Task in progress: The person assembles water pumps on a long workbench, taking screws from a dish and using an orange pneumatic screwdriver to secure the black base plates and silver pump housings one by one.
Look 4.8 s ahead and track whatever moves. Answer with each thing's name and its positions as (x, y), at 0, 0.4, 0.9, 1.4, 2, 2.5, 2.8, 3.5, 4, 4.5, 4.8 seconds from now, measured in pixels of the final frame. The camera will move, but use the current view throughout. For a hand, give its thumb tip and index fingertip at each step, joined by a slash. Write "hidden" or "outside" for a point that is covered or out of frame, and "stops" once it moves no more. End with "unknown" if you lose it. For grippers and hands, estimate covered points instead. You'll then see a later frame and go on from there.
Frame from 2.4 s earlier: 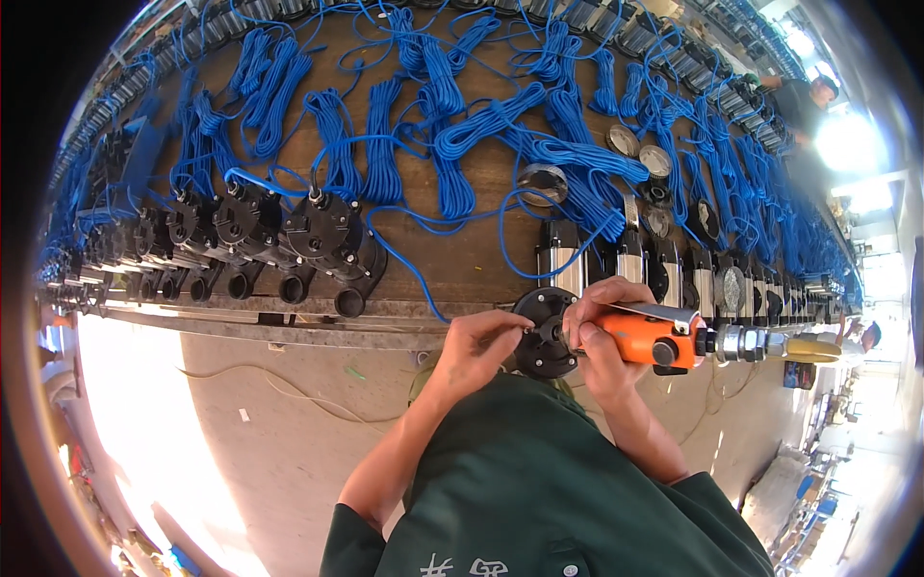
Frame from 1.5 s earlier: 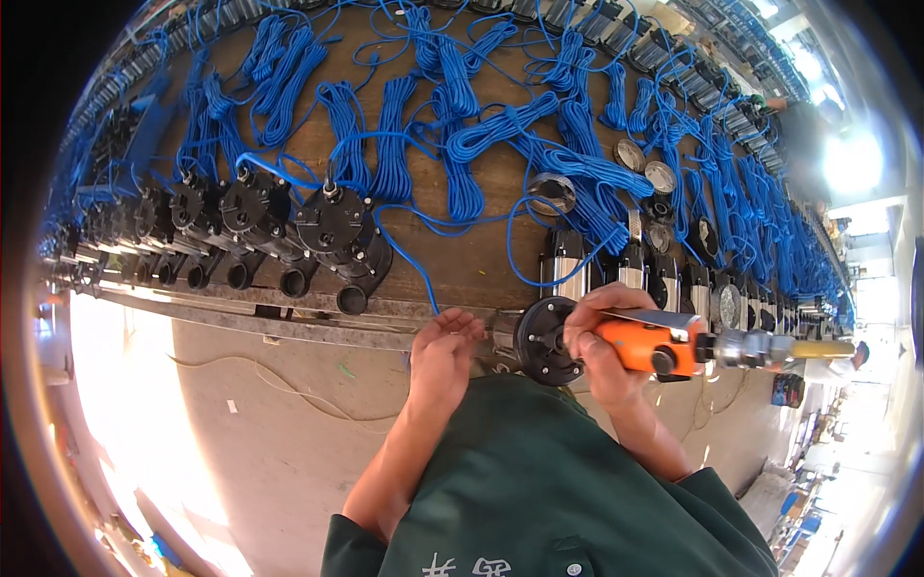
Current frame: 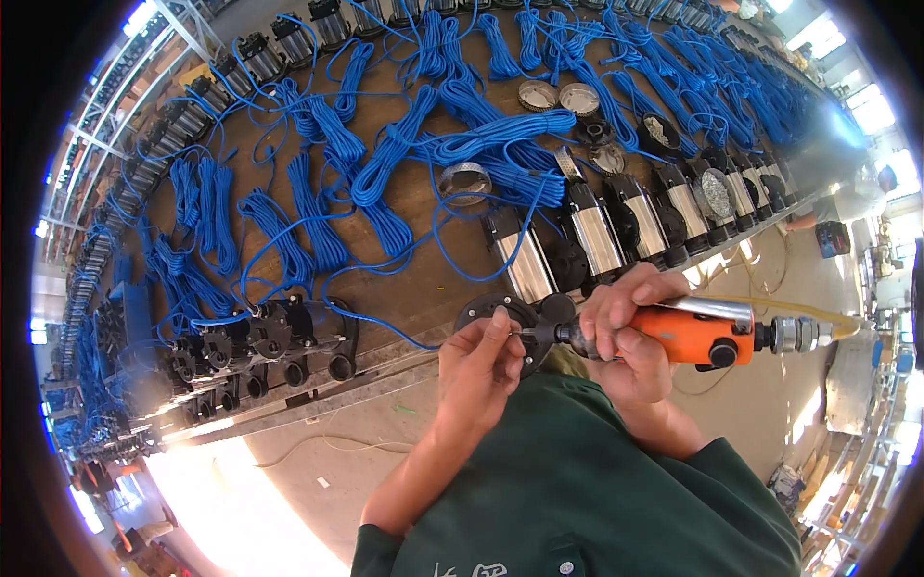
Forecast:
orange pneumatic screwdriver: (690, 335) (686, 322) (630, 312) (624, 325) (665, 375) (689, 328) (670, 315) (671, 321) (693, 340) (746, 337) (761, 349)
round silver strainer housing: (465, 185) (465, 185) (465, 185) (465, 185) (460, 175) (494, 333) (504, 343) (506, 338) stops
left hand: (496, 314)/(512, 329) (548, 360)/(544, 325) (535, 370)/(508, 334) (528, 363)/(507, 333) (452, 164)/(449, 153) (481, 374)/(493, 354) (526, 387)/(483, 314) (510, 380)/(480, 290) (519, 383)/(467, 276) (662, 146)/(662, 143) (641, 138)/(642, 136)
right hand: (624, 334)/(646, 292) (637, 318)/(651, 283) (569, 316)/(578, 288) (565, 321)/(564, 292) (612, 357)/(622, 338) (644, 317)/(659, 286) (623, 311)/(637, 281) (627, 322)/(636, 290) (654, 335)/(664, 311) (721, 319)/(734, 308) (745, 335)/(753, 329)

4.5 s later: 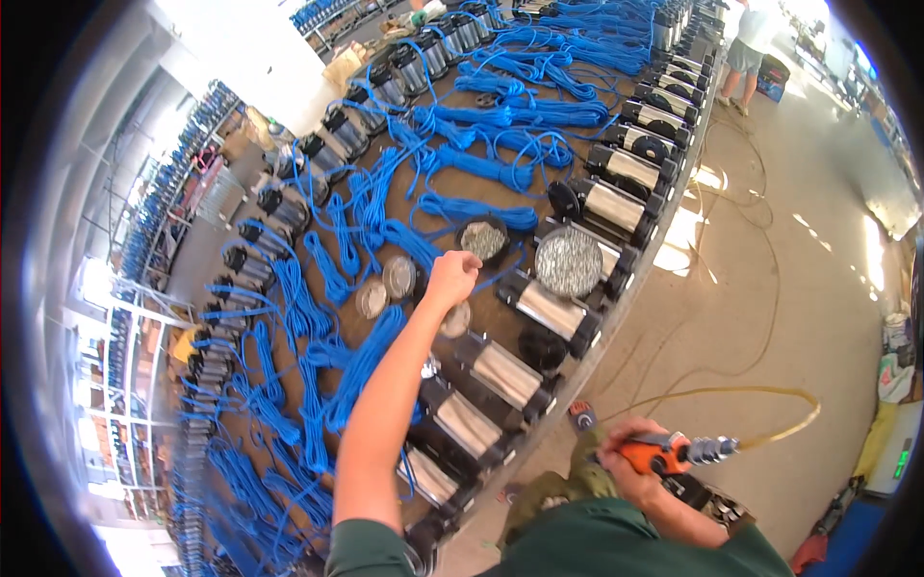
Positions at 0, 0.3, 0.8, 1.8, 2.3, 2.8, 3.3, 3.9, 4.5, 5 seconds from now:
orange pneumatic screwdriver: (654, 454) (719, 412) (718, 369) outside outside outside (344, 556) (338, 561) (342, 555) outside
handful of small silver screws: hidden hidden (480, 238) (371, 573) outside (357, 567) hidden hidden hidden hidden
left hand: (478, 272)/(480, 264) (492, 240)/(493, 233) (469, 228)/(481, 230) outside/(367, 568) outside/(366, 576) (347, 565)/(356, 565) (361, 539)/(372, 536) (416, 565)/(400, 552) (418, 563)/(404, 551) (394, 570)/(395, 562)
right hand: (606, 455)/(618, 435) (686, 413)/(700, 393) (686, 372)/(693, 354) outside/(325, 576) outside outside/(316, 576) (344, 556)/(322, 544) (339, 562)/(319, 553) (340, 560)/(328, 553) outside/(321, 567)

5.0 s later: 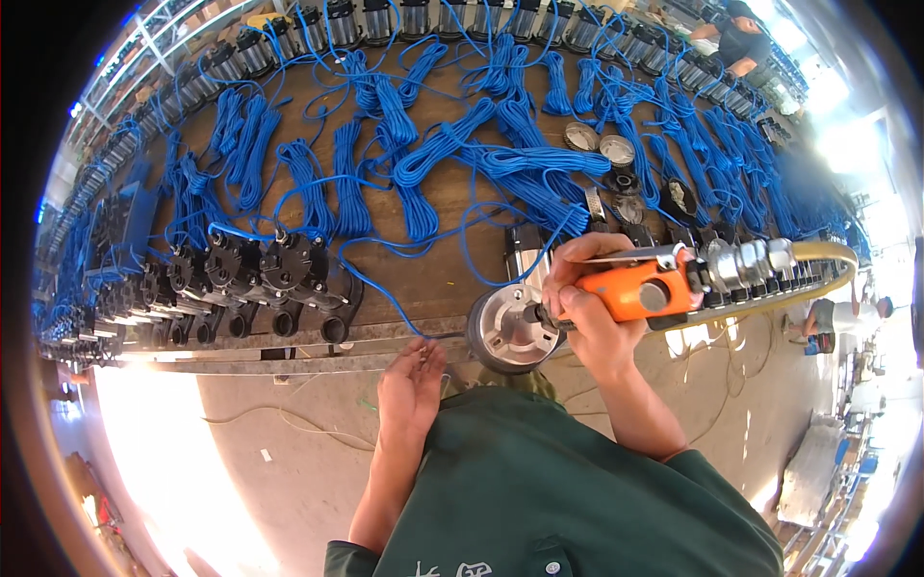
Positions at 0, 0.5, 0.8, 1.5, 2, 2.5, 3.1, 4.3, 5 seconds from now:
orange pneumatic screwdriver: (635, 288) (640, 323) (654, 323) (625, 317) (567, 343) (622, 319) (697, 340) (641, 323) (645, 318)
handful of small silver screws: hidden (489, 346) (494, 343) (503, 343) (498, 343) (416, 353) (516, 345) hidden hidden
left hand: (414, 349)/(423, 341) (462, 346)/(477, 339) (472, 338)/(489, 336) (494, 358)/(498, 336) (503, 362)/(494, 322) (415, 350)/(418, 330) (496, 336)/(507, 346) (346, 524)/(265, 500) outside
right hand: (568, 293)/(574, 250) (574, 336)/(586, 291) (585, 333)/(598, 292) (556, 323)/(572, 288) (515, 341)/(519, 324) (561, 320)/(573, 276) (630, 342)/(641, 300) (566, 337)/(570, 314) (571, 327)/(570, 300)

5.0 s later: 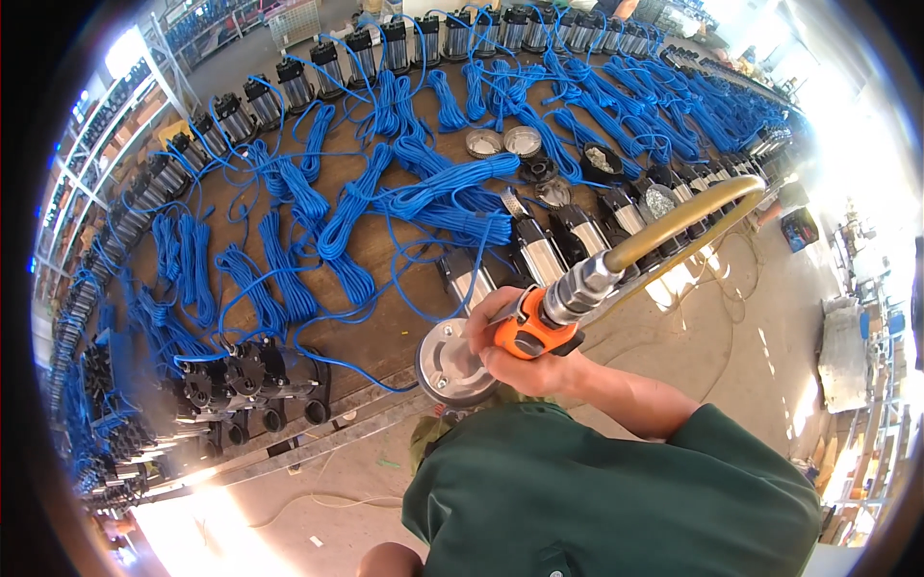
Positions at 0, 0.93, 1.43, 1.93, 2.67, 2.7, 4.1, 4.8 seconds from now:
orange pneumatic screwdriver: (536, 325) (532, 255) (524, 273) stops
black and steel water pump with blue cable: (458, 365) (460, 347) (353, 339) (334, 342) (316, 344) stops
round silver strainer housing: (456, 362) (445, 360) (358, 421) hidden hidden hidden hidden hidden
black and steel water pump with white impeller: (469, 283) (469, 283) (469, 283) (469, 283) (474, 302) (476, 302) (561, 336) (539, 332)
left hand: outside (480, 388)/(451, 321) (420, 443)/(368, 411) (385, 371)/(382, 378) (331, 395)/(312, 410) (330, 400)/(312, 415) (466, 340)/(464, 344) (476, 285)/(475, 277)
right hand: (484, 352)/(472, 327) (517, 274)/(518, 283) (372, 310)/(368, 309) (361, 363)/(364, 309) (505, 357)/(500, 331) (505, 356)/(499, 330) (593, 297)/(585, 299) (612, 293)/(607, 289)

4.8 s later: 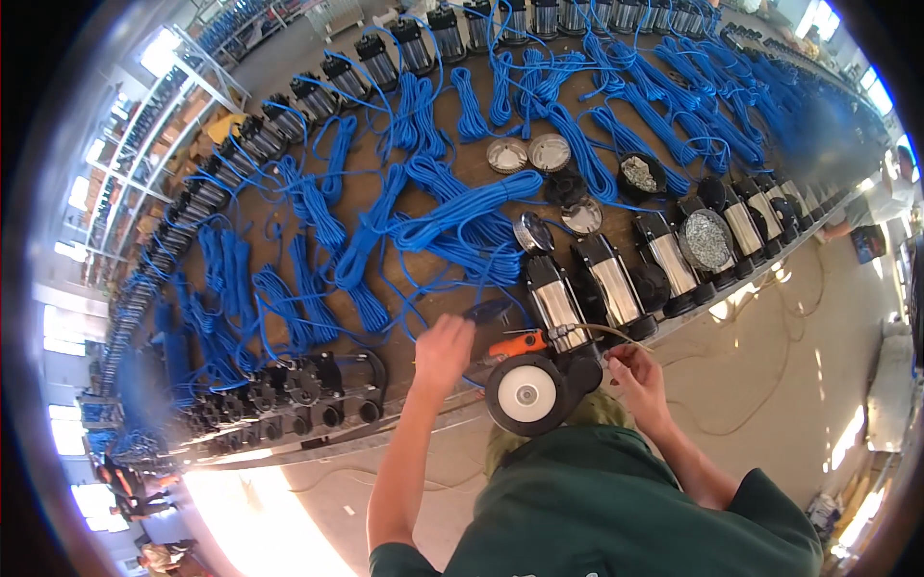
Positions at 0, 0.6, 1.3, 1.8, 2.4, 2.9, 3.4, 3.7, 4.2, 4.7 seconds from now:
orange pneumatic screwdriver: (517, 345) (517, 345) (517, 345) (517, 345) (517, 345) (517, 345) (517, 345) (511, 334) (500, 316) (671, 287)
round black base plate: (484, 313) (552, 436) (529, 394) stops
handful of small silver screws: hidden hidden hidden hidden hidden (708, 237) (654, 270) (525, 335) hidden hidden
left hand: (472, 337)/(470, 330) (513, 445)/(507, 440) (553, 428)/(486, 379) (555, 425)/(489, 381) (549, 436)/(477, 392) (495, 388)/(474, 369) (580, 299)/(608, 308) (500, 307)/(545, 308) (446, 305)/(460, 290) (639, 340)/(609, 315)
right hand: (613, 364)/(612, 355) (588, 416)/(590, 405) (565, 378)/(561, 360) (565, 378)/(561, 361) (620, 313)/(620, 299) (706, 241)/(709, 237) (661, 270)/(659, 263) (584, 324)/(598, 314) (523, 308)/(537, 300) (639, 311)/(642, 276)

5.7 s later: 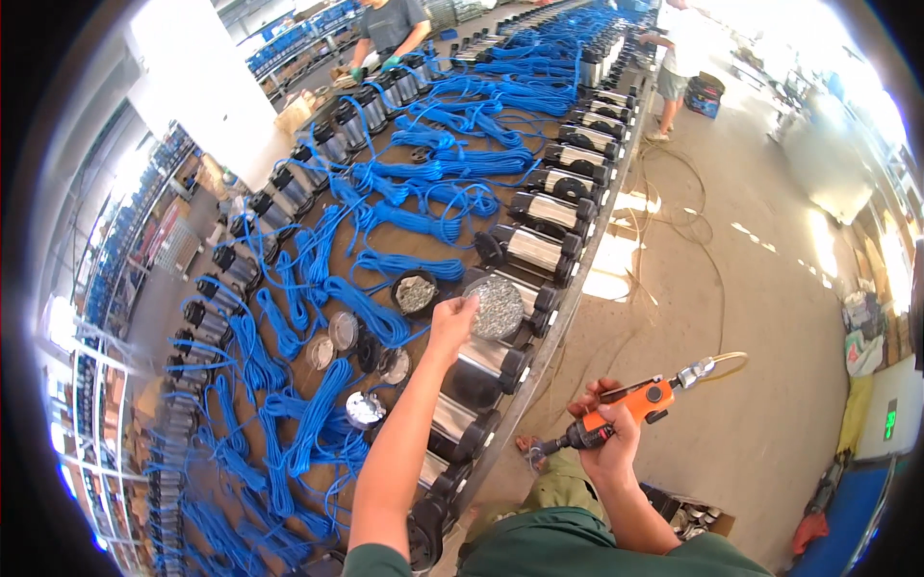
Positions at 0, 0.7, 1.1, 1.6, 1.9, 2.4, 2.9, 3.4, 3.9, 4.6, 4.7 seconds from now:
orange pneumatic screwdriver: (632, 405) (321, 563) (324, 576) (359, 533) (368, 521) (366, 531) (356, 572) outside outside outside outside
handful of small silver screws: hidden (346, 556) (349, 549) (383, 523) hidden hidden hidden outside outside hidden hidden
left hand: (474, 302)/(473, 316) (328, 554)/(341, 553) (329, 546)/(344, 547) (366, 520)/(380, 521) (362, 538)/(374, 536) (405, 550)/(411, 552) (392, 575)/(392, 568) outside outside (429, 563)/(416, 555) (431, 562)/(417, 555)
right hand: (606, 409)/(602, 385) (326, 558)/(298, 525) (329, 573)/(306, 552) (352, 535)/(332, 514) (361, 526)/(342, 508) (362, 538)/(346, 528) (359, 573)/(334, 554) outside outside outside outside

